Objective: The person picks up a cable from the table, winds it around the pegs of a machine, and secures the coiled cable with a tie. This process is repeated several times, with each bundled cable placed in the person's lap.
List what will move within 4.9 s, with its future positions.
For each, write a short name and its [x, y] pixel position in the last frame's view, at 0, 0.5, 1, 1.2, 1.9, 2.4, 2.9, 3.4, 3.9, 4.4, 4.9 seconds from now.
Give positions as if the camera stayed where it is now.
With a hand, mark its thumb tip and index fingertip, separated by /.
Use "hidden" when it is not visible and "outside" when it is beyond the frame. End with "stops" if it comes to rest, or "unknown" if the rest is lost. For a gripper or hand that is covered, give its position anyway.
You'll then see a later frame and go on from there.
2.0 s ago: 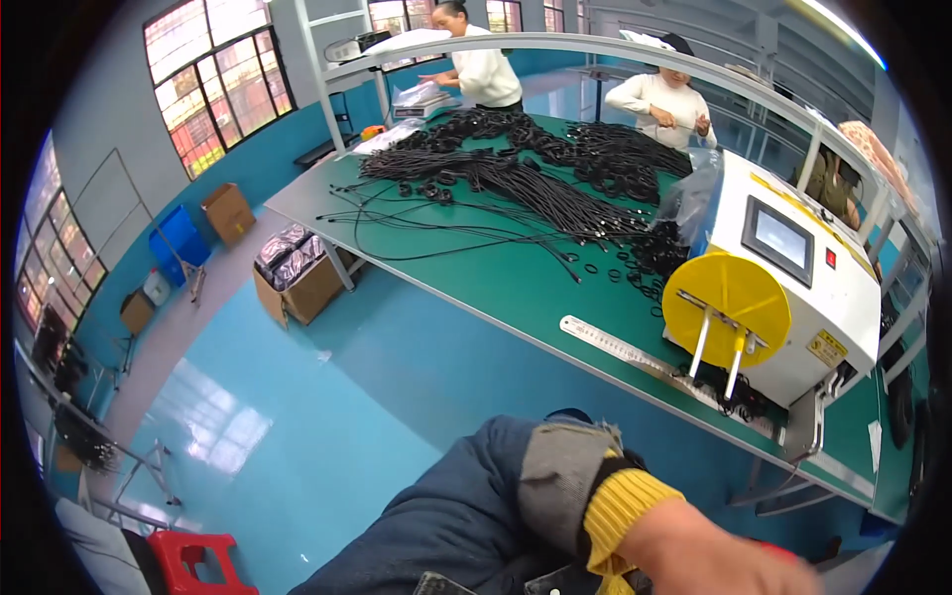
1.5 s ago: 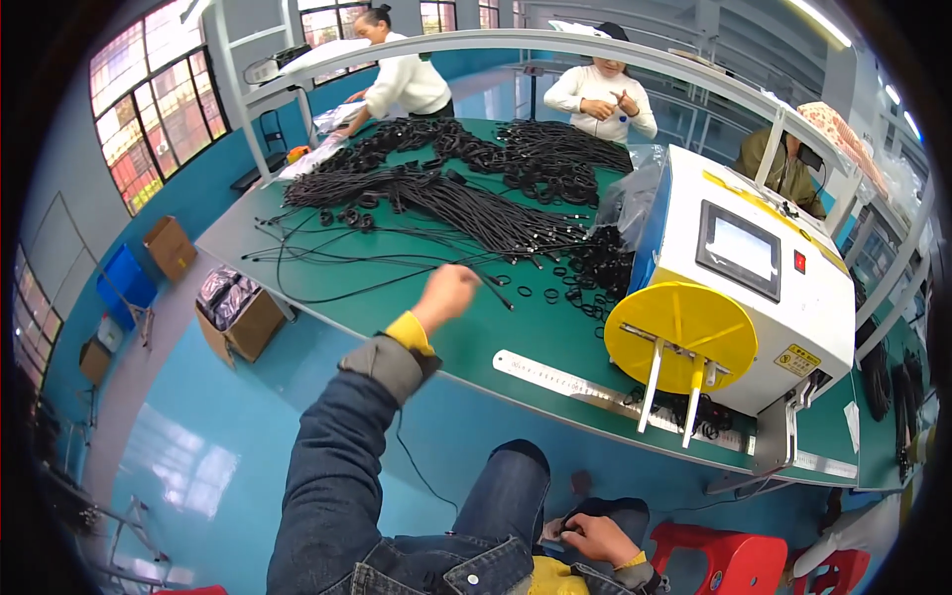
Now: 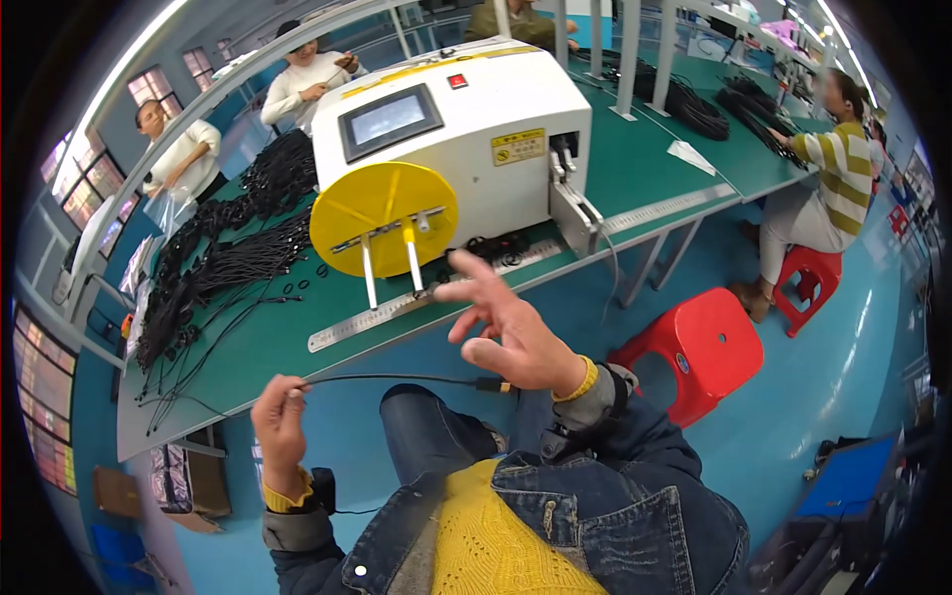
black cable: [364, 376] [453, 404] [431, 324] [385, 271] [370, 236] [361, 247] [369, 260] [386, 252] [385, 257] [376, 269] [402, 345]
left hand: [294, 387]/[301, 387] [432, 399]/[436, 388] [430, 320]/[434, 324] [391, 271]/[390, 265] [363, 255]/[361, 251] [355, 270]/[352, 259] [369, 295]/[366, 276] [398, 274]/[384, 252] [401, 280]/[367, 241] [407, 280]/[394, 269] [438, 350]/[423, 350]
right hand: [459, 349]/[449, 296] [505, 413]/[495, 394] [487, 315]/[474, 293] [451, 272]/[445, 256] [467, 282]/[475, 285] [503, 365]/[508, 365] [504, 371]/[509, 370] [425, 291]/[434, 281] [415, 278]/[436, 223] [413, 279]/[426, 243] [439, 337]/[449, 322]

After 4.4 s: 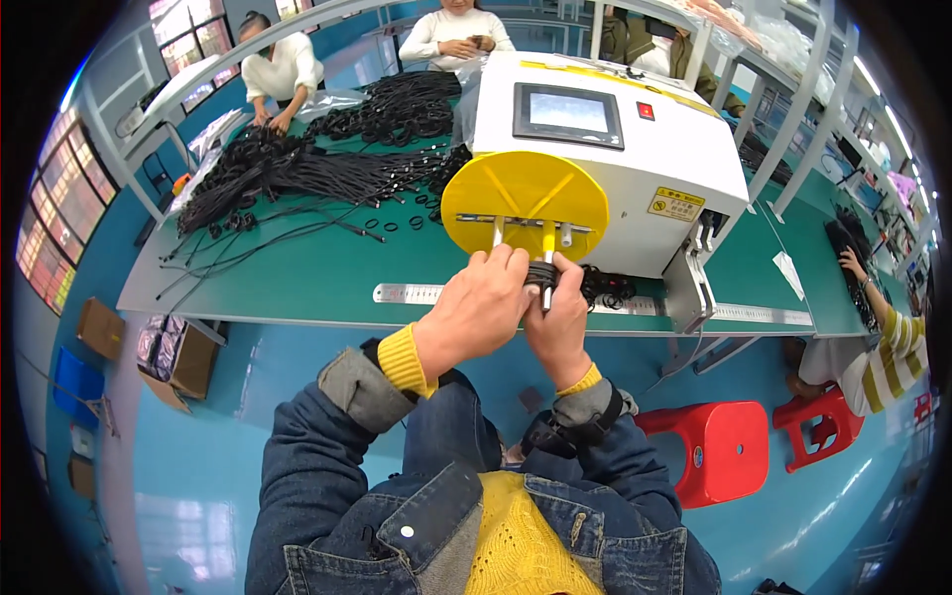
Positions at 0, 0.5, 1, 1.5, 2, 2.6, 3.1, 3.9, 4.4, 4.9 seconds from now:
black cable: [538, 274] [525, 346] [499, 393] [494, 415] [486, 413] [475, 408] [462, 378] [463, 307] [460, 307] [468, 291]
small black band: hidden hidden hidden hidden hidden hidden hidden [498, 308] [497, 308] [538, 301]
left hand: [526, 282]/[518, 265] [522, 364]/[508, 357] [494, 353]/[511, 372] [520, 424]/[509, 429] [504, 424]/[498, 432] [486, 428]/[483, 431] [482, 389]/[480, 389] [491, 318]/[485, 310] [493, 316]/[486, 307] [486, 299]/[481, 289]
right hand: [528, 282]/[558, 254] [524, 349]/[542, 339] [513, 380]/[520, 370] [511, 403]/[520, 389] [492, 410]/[496, 400] [483, 409]/[479, 396] [521, 288]/[519, 283] [513, 322]/[507, 314] [501, 314]/[501, 314] [539, 300]/[537, 301]

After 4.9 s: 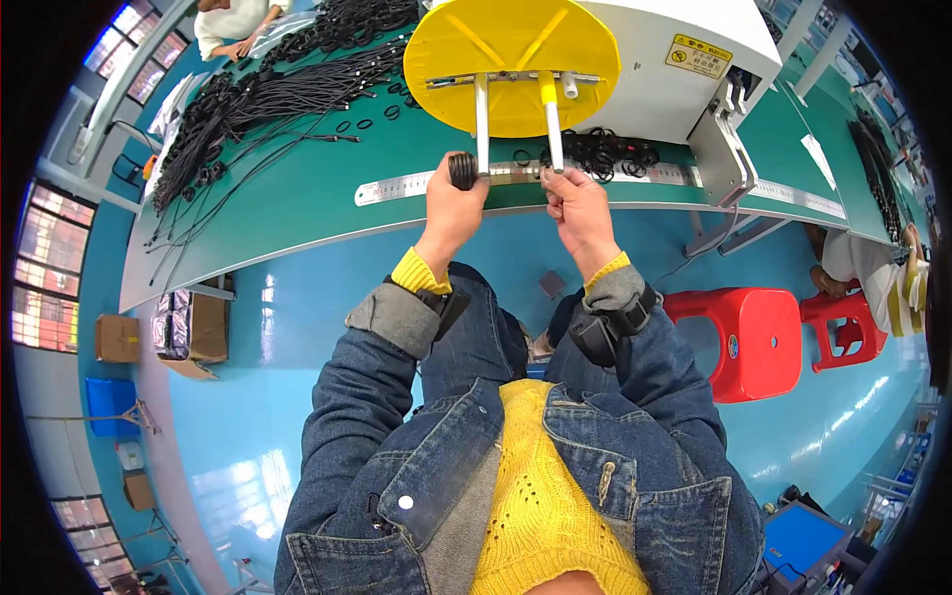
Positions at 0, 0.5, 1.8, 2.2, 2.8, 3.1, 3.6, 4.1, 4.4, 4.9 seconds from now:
black cable: [463, 173] [442, 166] [488, 273] [489, 283] hidden hidden hidden hidden hidden hidden
black cable: hidden hidden hidden hidden hidden [259, 168] [259, 168] [264, 162] [345, 230] [379, 253]
small black band: [547, 173] [547, 188] [506, 275] hidden hidden hidden hidden hidden hidden hidden
left hand: [485, 178]/[477, 168] [478, 184]/[472, 172] [513, 310]/[514, 281] [511, 300]/[502, 290] [240, 119]/[248, 109] [304, 143]/[313, 127] [310, 156]/[312, 147] [318, 140]/[318, 131] [419, 214]/[419, 207] [503, 230]/[505, 222]
right hand: [548, 171]/[546, 173] [544, 192]/[542, 194] [514, 284]/[507, 264] [467, 285]/[491, 272] [508, 325]/[519, 332] [519, 325]/[527, 329] [521, 328]/[526, 332] [534, 317]/[538, 322] [534, 247]/[535, 217] [580, 217]/[579, 199]

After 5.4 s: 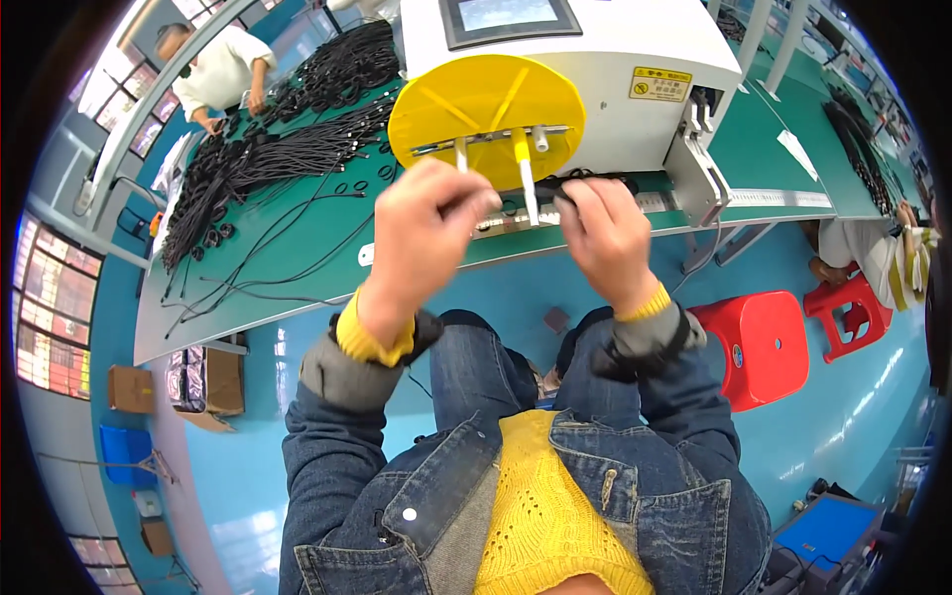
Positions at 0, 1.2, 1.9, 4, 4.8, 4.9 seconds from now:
black cable: [498, 196] [475, 158] [508, 177] [513, 349] [511, 355] [508, 356]
left hand: [489, 200]/[483, 190] [445, 184]/[445, 166] [504, 194]/[504, 159] [529, 319]/[541, 338] [541, 359]/[530, 370] [538, 361]/[528, 370]
right hand: [564, 211]/[566, 194] [575, 307]/[576, 306] [543, 235]/[547, 231] [522, 319]/[524, 306] [524, 343]/[522, 325] [528, 342]/[527, 325]

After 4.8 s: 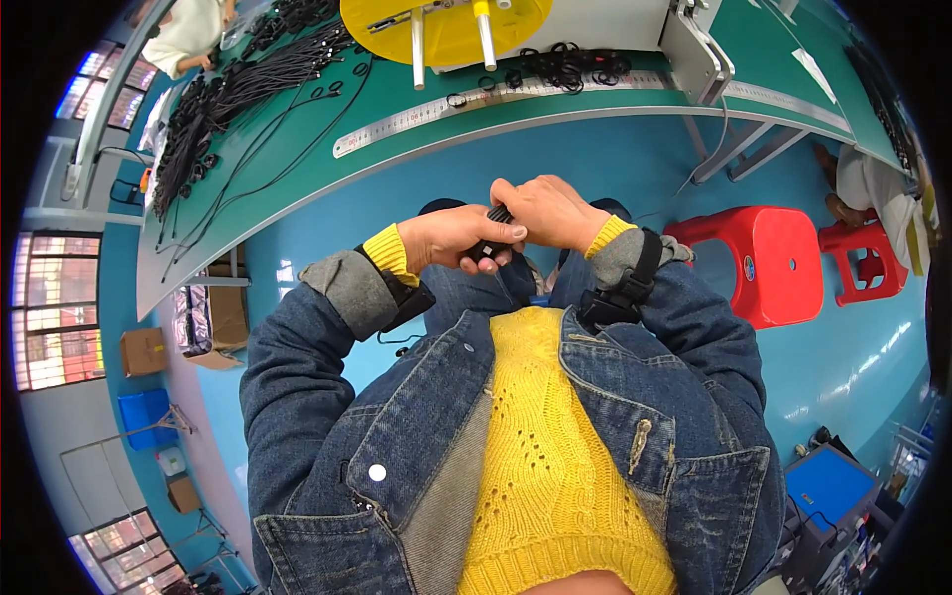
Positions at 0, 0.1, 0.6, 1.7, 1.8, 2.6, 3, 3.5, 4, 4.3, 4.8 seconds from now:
black cable: [492, 234] [489, 235] [479, 226] [428, 184] [436, 182] [445, 199] [483, 219] [490, 228] [491, 241] [390, 190] hidden
black cable: hidden hidden hidden hidden hidden hidden hidden hidden [291, 162] [291, 162] [348, 130]
small black band: hidden hidden hidden [458, 199] [466, 216] [444, 190] [485, 215] hidden hidden hidden hidden
left hand: [524, 236]/[514, 250] [521, 238]/[512, 250] [495, 250]/[492, 251] [459, 186]/[461, 189] [466, 189]/[467, 192] [448, 186]/[487, 180] [464, 202]/[508, 209] [508, 264]/[500, 256] [509, 258]/[495, 250] [386, 215]/[383, 222] [360, 47]/[357, 50]
right hand: [508, 222]/[505, 203] [514, 223]/[511, 204] [489, 222]/[481, 209] [475, 212]/[470, 220] [485, 230]/[477, 237] [503, 209]/[493, 198] [492, 204]/[490, 192] [496, 228]/[492, 214] [470, 232]/[486, 227] [480, 245]/[495, 263] [510, 246]/[515, 254]

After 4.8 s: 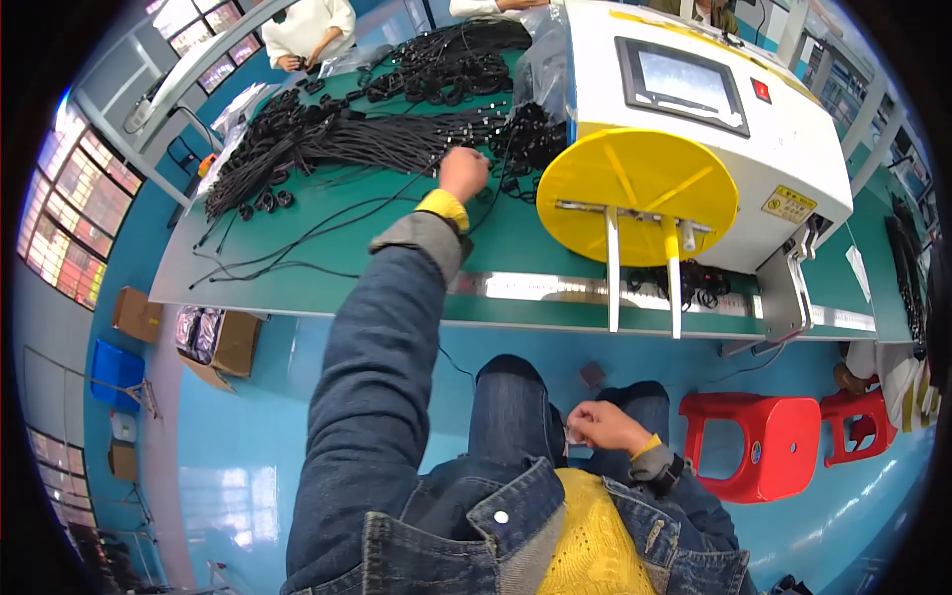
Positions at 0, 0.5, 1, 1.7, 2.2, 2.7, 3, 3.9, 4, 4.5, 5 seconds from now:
black cable: [446, 245] [443, 218] [459, 107] [630, 236] [616, 220] [631, 230] [636, 248] [646, 254] [646, 253] [653, 275] [619, 369]
left hand: [486, 161]/[481, 161] [488, 151]/[480, 153] [464, 118]/[472, 109] [611, 246]/[612, 235] [598, 225]/[597, 222] [582, 245]/[579, 229] [591, 265]/[592, 242] [636, 278]/[629, 219] [637, 283]/[628, 221] [624, 289]/[634, 258] [604, 387]/[608, 375]
right hand: [573, 422]/[573, 427] [592, 421]/[590, 428] [612, 412]/[611, 409] [667, 275]/[678, 262] [679, 306]/[679, 303] [642, 382]/[642, 382] [636, 387]/[637, 387] [637, 279]/[686, 226] [636, 278]/[685, 223] [638, 285]/[667, 255] [621, 375]/[633, 359]

